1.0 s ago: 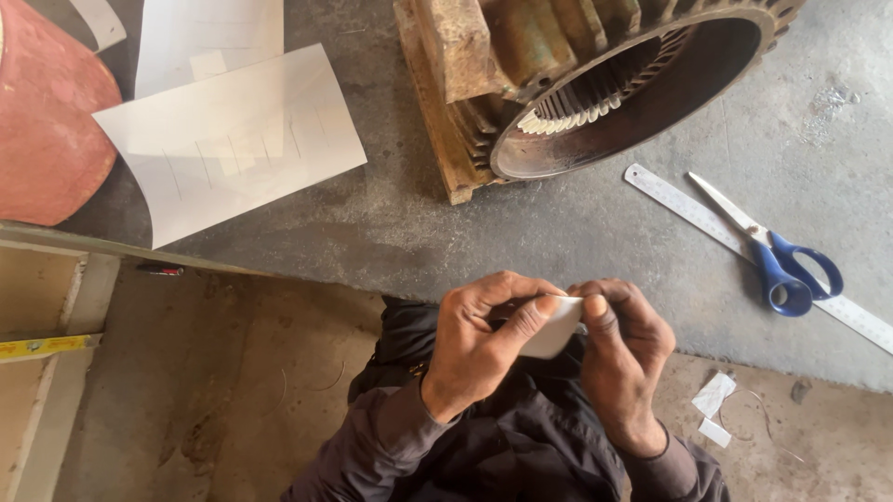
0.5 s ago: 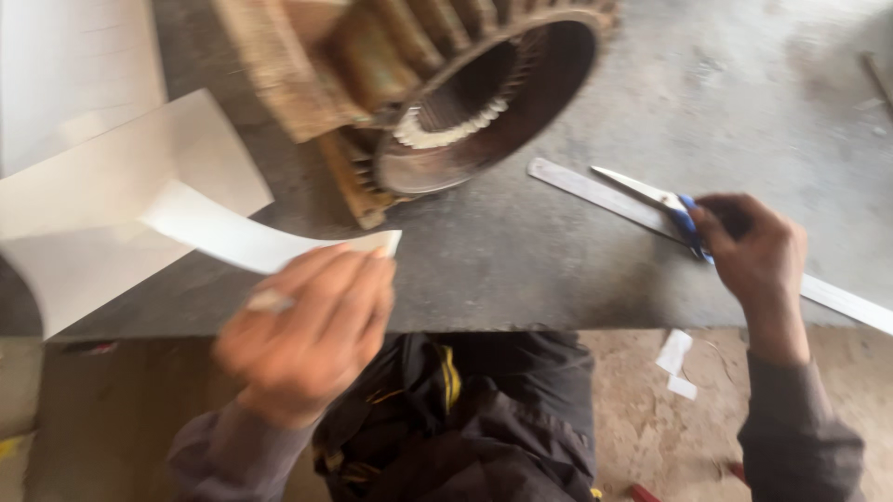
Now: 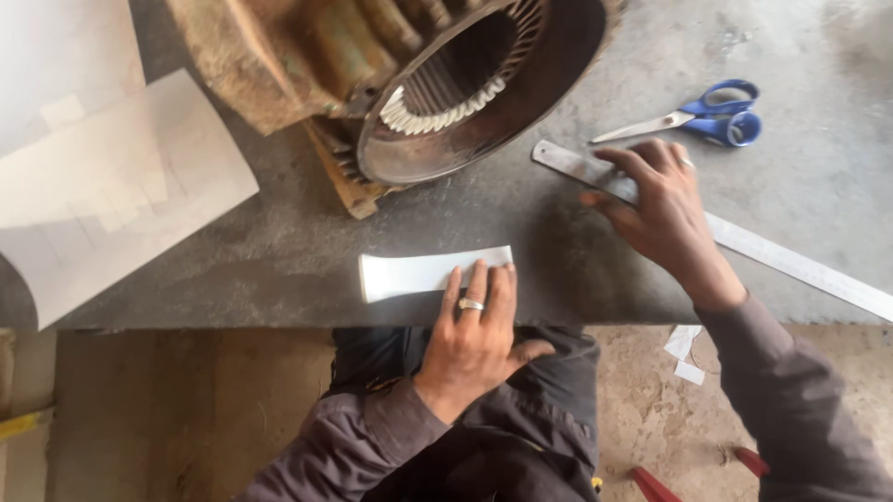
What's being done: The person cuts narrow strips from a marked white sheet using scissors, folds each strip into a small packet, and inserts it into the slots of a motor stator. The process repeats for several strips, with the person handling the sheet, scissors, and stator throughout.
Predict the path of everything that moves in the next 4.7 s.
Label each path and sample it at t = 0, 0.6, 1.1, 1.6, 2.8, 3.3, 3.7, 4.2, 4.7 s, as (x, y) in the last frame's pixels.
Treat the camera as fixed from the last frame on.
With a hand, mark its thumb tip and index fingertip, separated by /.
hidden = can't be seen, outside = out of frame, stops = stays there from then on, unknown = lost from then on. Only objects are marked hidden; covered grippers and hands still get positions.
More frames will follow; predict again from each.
narrow white paper strip: (435, 273) (441, 255) (438, 257) (443, 261) (441, 257) (441, 258) (441, 256) (440, 255) (449, 256)
long steel ruler: (746, 244) (725, 264) (708, 274) (706, 266) (721, 267) (738, 248) (745, 249) (750, 229) (750, 229)
left hand: (546, 344)/(504, 271) (542, 354)/(505, 267) (538, 345)/(508, 266) (506, 311)/(502, 268) (484, 298)/(483, 254) (517, 327)/(482, 251) (517, 327)/(482, 250) (522, 341)/(483, 256) (386, 267)/(373, 242)
right hand: (587, 205)/(598, 154) (554, 221)/(546, 208) (521, 256)/(511, 237) (518, 226)/(520, 215) (529, 275)/(520, 259) (522, 252)/(524, 238) (522, 275)/(521, 259) (513, 249)/(509, 216) (508, 275)/(523, 258)

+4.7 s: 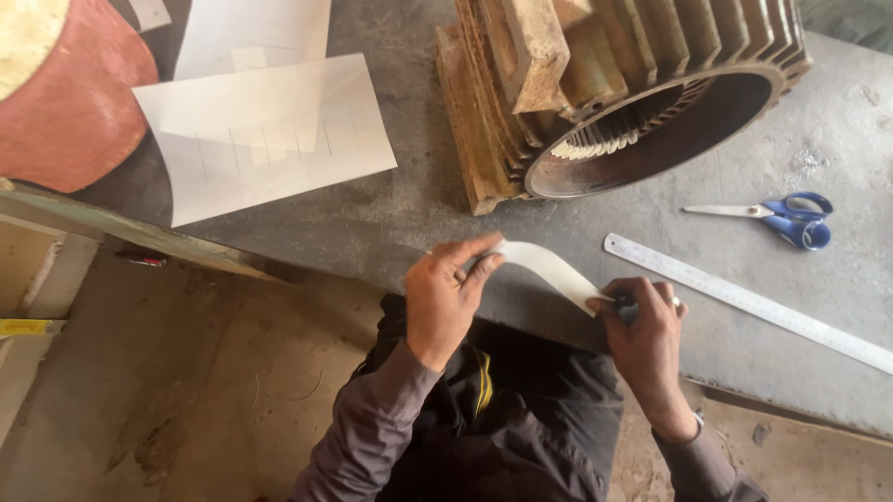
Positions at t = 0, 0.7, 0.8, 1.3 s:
narrow white paper strip: (550, 266) (549, 333) (550, 337) hidden
left hand: (502, 258)/(494, 234) (552, 284)/(554, 255) (564, 296)/(566, 267) (557, 289)/(551, 283)
right hand: (589, 301)/(608, 288) (582, 292)/(590, 276) (582, 296)/(588, 280) (560, 297)/(568, 294)

